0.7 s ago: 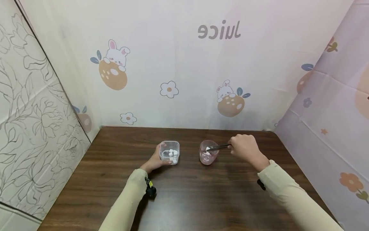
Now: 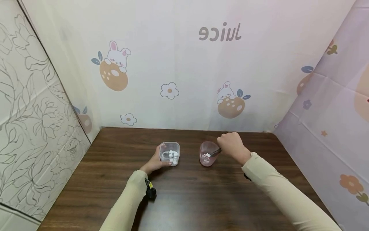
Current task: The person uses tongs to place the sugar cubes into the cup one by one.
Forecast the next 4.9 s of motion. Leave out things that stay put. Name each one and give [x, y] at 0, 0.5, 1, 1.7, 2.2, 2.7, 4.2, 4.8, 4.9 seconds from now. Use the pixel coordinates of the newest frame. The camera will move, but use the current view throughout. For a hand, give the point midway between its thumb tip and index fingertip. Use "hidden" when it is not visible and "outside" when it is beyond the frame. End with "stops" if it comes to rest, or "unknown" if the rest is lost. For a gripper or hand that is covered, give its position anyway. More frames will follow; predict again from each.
dark metal tongs: [216, 152] [215, 153] [215, 152] [207, 137] [188, 140] [180, 148] [175, 152] stops
right hand: [229, 149] [227, 150] [229, 150] [224, 137] [204, 141] [197, 148] [192, 149] stops

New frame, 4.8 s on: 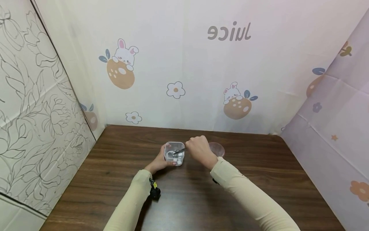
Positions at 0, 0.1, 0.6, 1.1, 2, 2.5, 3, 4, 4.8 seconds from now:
dark metal tongs: [181, 151] [181, 150] [186, 147] [190, 145] [210, 141] [225, 142] [230, 147] [221, 151] [223, 146]
white sugar cube: [174, 152] [174, 152] [175, 150] [178, 147] [197, 143] [211, 142] [216, 148] [211, 153] [211, 153]
right hand: [199, 148] [199, 149] [201, 150] [206, 146] [230, 145] [244, 146] [248, 151] [240, 155] [240, 149]

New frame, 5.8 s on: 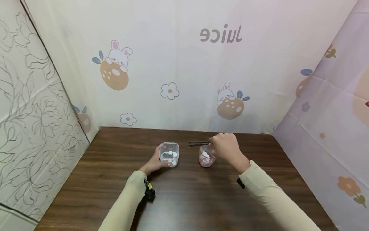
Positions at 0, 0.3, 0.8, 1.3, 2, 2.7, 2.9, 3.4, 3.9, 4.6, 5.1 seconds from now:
dark metal tongs: [201, 144] [194, 143] [184, 146] [177, 149] [174, 151] [174, 151] [174, 151] [177, 149] [185, 147] [202, 143] [217, 145]
white sugar cube: [171, 153] [171, 153] [171, 153] hidden hidden [170, 153] [169, 153] [170, 151] [174, 147] [190, 142] [204, 143]
right hand: [218, 145] [210, 145] [200, 148] [192, 151] [188, 147] [187, 148] [189, 148] [193, 151] [202, 150] [222, 148] [234, 150]

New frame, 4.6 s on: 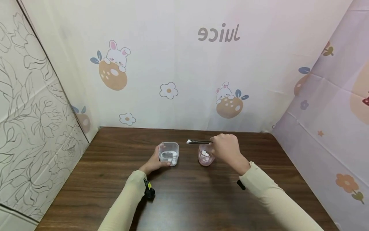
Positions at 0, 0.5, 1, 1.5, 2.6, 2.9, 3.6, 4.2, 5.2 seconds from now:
dark metal tongs: [201, 142] [216, 144] [217, 152] [214, 152] [211, 140] [201, 140] [182, 145] [177, 151] [174, 154]
white sugar cube: [189, 141] [203, 142] [205, 151] [203, 152] [204, 152] [204, 152] hidden hidden hidden
right hand: [221, 147] [233, 149] [235, 155] [231, 157] [230, 144] [220, 143] [198, 147] [192, 151] [188, 150]

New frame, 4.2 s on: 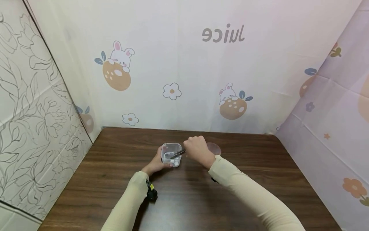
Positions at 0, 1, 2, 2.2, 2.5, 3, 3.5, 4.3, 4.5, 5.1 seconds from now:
dark metal tongs: [180, 153] [177, 155] [180, 152] [181, 151] [183, 148] [190, 144] [206, 142] [223, 147] [224, 148] [221, 151]
white sugar cube: hidden [172, 157] [172, 155] [172, 155] [173, 152] [180, 147] [194, 144] [212, 147] [213, 150] [213, 154]
right hand: [195, 152] [191, 151] [194, 152] [196, 150] [197, 149] [208, 146] [226, 145] [239, 150] stops

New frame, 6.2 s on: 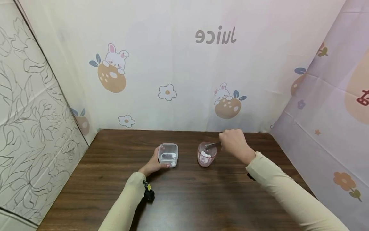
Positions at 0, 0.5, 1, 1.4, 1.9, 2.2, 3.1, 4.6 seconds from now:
dark metal tongs: [214, 144] [201, 142] [185, 145] [178, 148] [175, 153] [173, 154] [172, 154] [185, 146]
right hand: [231, 145] [220, 141] [202, 146] [195, 143] [187, 145] [184, 146] [182, 148] [203, 146]

